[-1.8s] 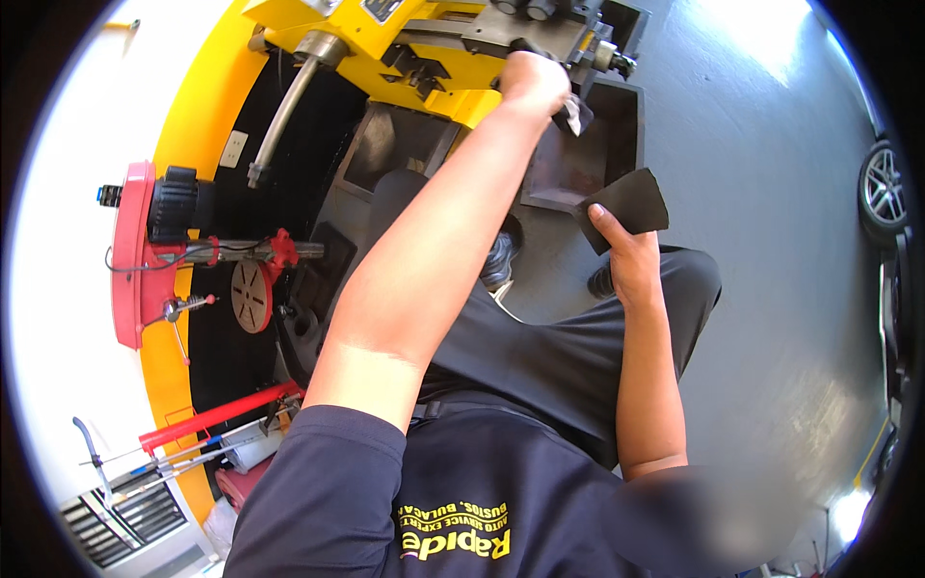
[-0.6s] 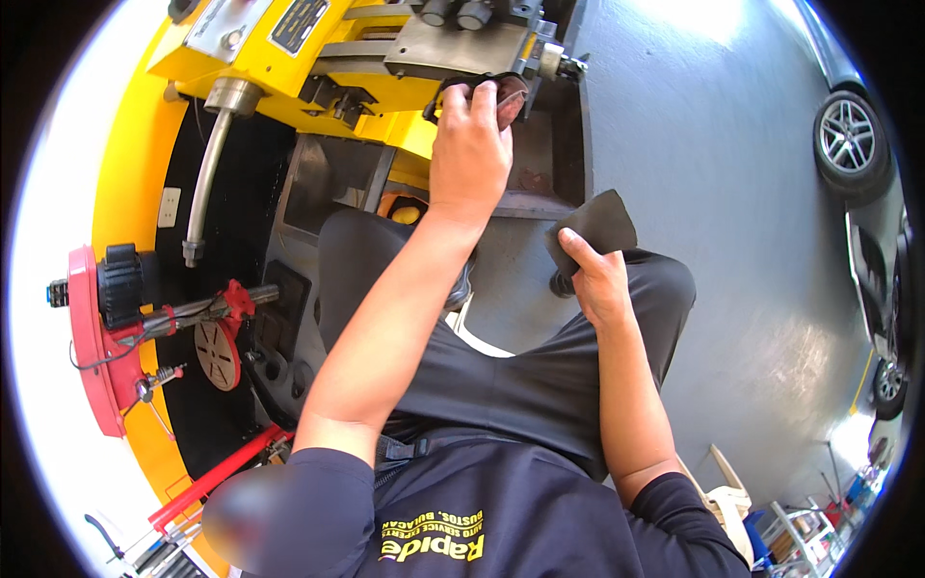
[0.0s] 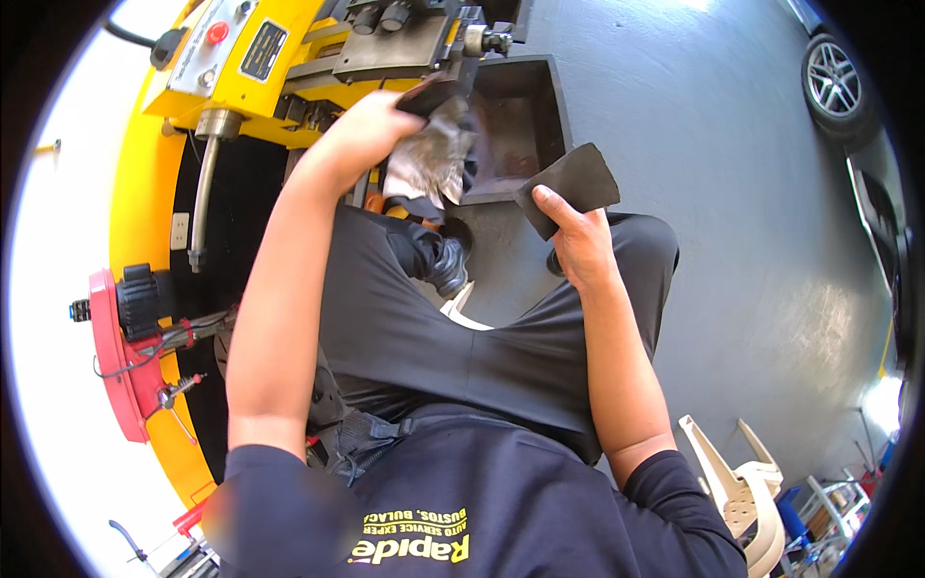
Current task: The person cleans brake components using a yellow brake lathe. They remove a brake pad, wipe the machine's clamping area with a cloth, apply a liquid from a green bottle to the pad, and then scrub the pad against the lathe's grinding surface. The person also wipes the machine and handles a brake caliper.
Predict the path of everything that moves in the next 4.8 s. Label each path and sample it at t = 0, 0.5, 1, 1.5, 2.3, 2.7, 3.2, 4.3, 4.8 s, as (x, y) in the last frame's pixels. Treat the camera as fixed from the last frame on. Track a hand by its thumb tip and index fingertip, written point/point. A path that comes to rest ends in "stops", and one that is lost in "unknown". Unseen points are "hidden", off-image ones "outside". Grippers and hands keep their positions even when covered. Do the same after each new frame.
dirty black and gray cloth: (431, 147) (427, 212) (442, 75) (492, 155) (435, 102) (498, 185) (469, 251) (442, 177) (365, 111)
dark sandpaper sheet: (569, 188) (545, 192) (535, 191) (561, 192) (553, 197) (611, 179) (585, 183) (568, 190) (548, 199)
left hand: (421, 131)/(431, 127) (409, 186)/(425, 174) (447, 89)/(431, 83) (464, 131)/(478, 109) (477, 99)/(421, 85) (470, 166)/(473, 132) (419, 205)/(470, 170) (414, 167)/(403, 149) (431, 106)/(385, 94)
right hand: (538, 191)/(546, 172) (513, 197)/(523, 175) (500, 199)/(509, 177) (529, 198)/(535, 177) (515, 206)/(524, 183) (586, 176)/(579, 174) (563, 184)/(551, 178) (542, 188)/(540, 179) (522, 200)/(525, 196)

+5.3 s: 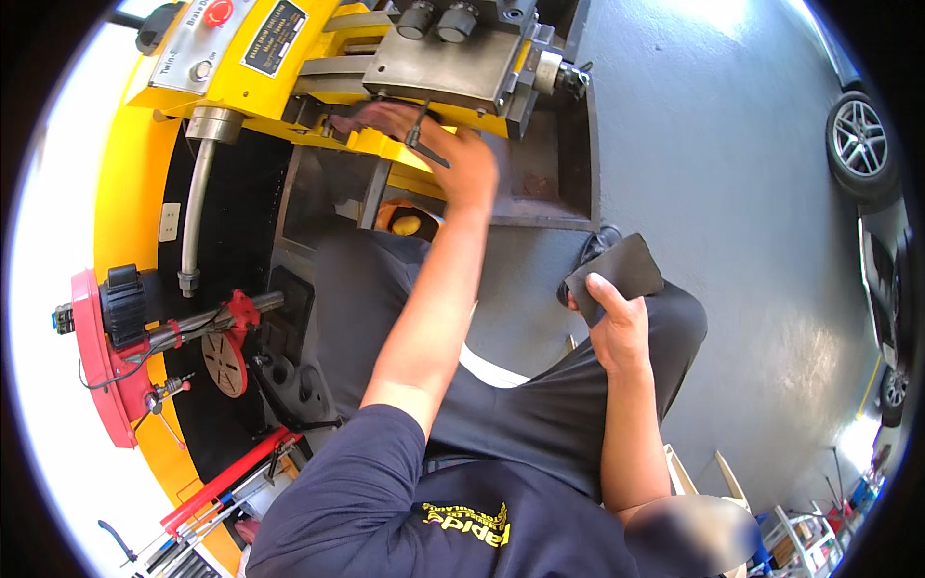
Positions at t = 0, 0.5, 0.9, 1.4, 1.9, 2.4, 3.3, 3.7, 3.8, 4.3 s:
dirty black and gray cloth: (373, 120) (481, 138) (536, 254) (263, 150) (290, 156) (381, 112) (467, 137) (341, 139) (321, 98) (444, 58)
dark sandpaper sheet: (616, 276) (629, 263) (647, 265) (632, 258) (626, 262) (622, 263) (627, 263) (616, 261) (616, 260) (624, 263)
left hand: (472, 131)/(415, 107) (543, 142)/(500, 120) (533, 242)/(538, 225) (215, 162)/(234, 134) (231, 148)/(254, 122) (351, 72)/(369, 69) (448, 112)/(466, 100) (288, 121)/(309, 93) (309, 94)/(318, 60) (489, 101)/(501, 63)
right hand: (590, 276)/(596, 263) (605, 255)/(608, 254) (629, 253)/(631, 252) (613, 250)/(614, 246) (601, 252)/(600, 244) (597, 257)/(598, 242) (606, 259)/(604, 241) (596, 256)/(595, 243) (595, 255)/(593, 242) (600, 263)/(604, 239)

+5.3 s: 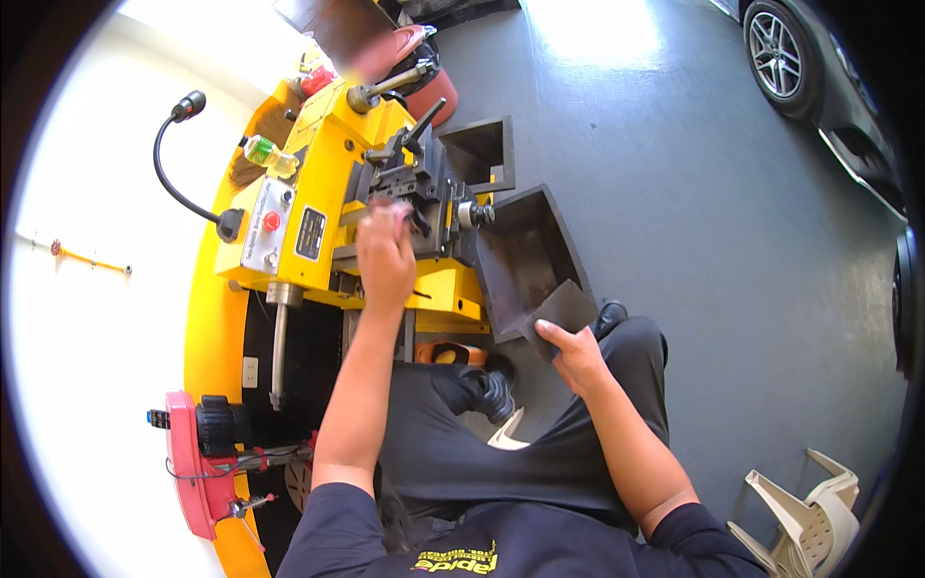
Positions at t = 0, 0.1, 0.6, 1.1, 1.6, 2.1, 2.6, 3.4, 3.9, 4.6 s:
dirty black and gray cloth: (402, 215) (404, 240) (406, 252) (413, 258) (423, 310) (434, 272) (407, 260) (398, 263) stops
dark sandpaper sheet: (559, 316) (558, 318) (550, 322) (552, 293) (472, 226) (434, 270) (434, 263) (449, 243) (461, 225) (477, 227)
left hand: (406, 225)/(406, 211) (426, 252)/(427, 238) (438, 276)/(433, 261) (430, 276)/(431, 257) (392, 310)/(403, 307) (424, 293)/(427, 289) (401, 277)/(400, 272) outside (342, 250)/(357, 251) (459, 239)/(474, 246)
right hand: (538, 325)/(541, 308) (538, 324)/(542, 308) (533, 325)/(540, 316) (531, 298)/(542, 296) (465, 222)/(469, 229) (438, 262)/(447, 267) (437, 259)/(446, 268) (468, 247)/(478, 249) (467, 216)/(481, 215) (474, 218)/(493, 220)

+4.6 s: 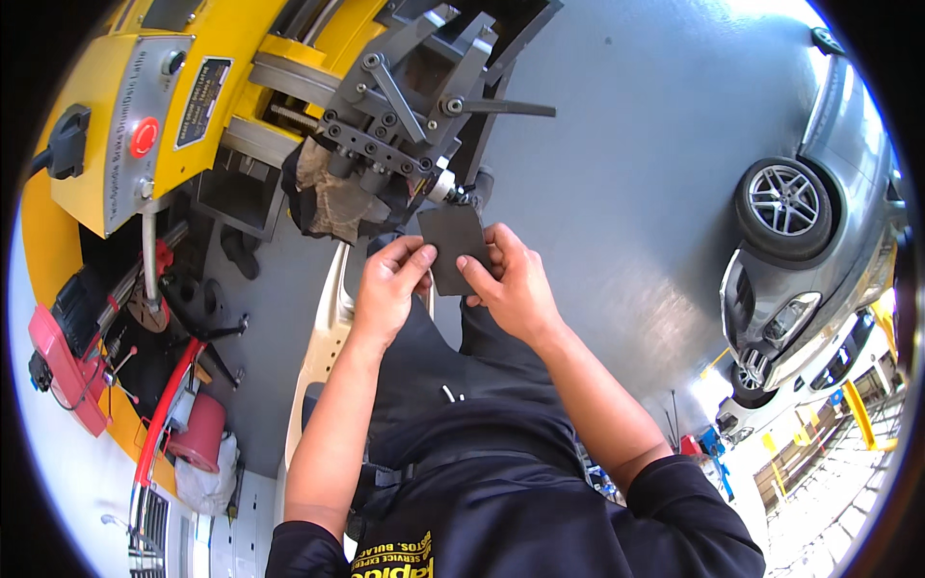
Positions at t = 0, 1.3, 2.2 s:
dirty black and gray cloth: (332, 195) (354, 193) (342, 147)
dark sandpaper sheet: (454, 247) (422, 252) (372, 178)
left hand: (430, 248)/(437, 249) (327, 187)/(313, 171) (314, 137)/(313, 124)
right hand: (462, 261)/(471, 246) (432, 236)/(435, 246) (378, 193)/(387, 184)

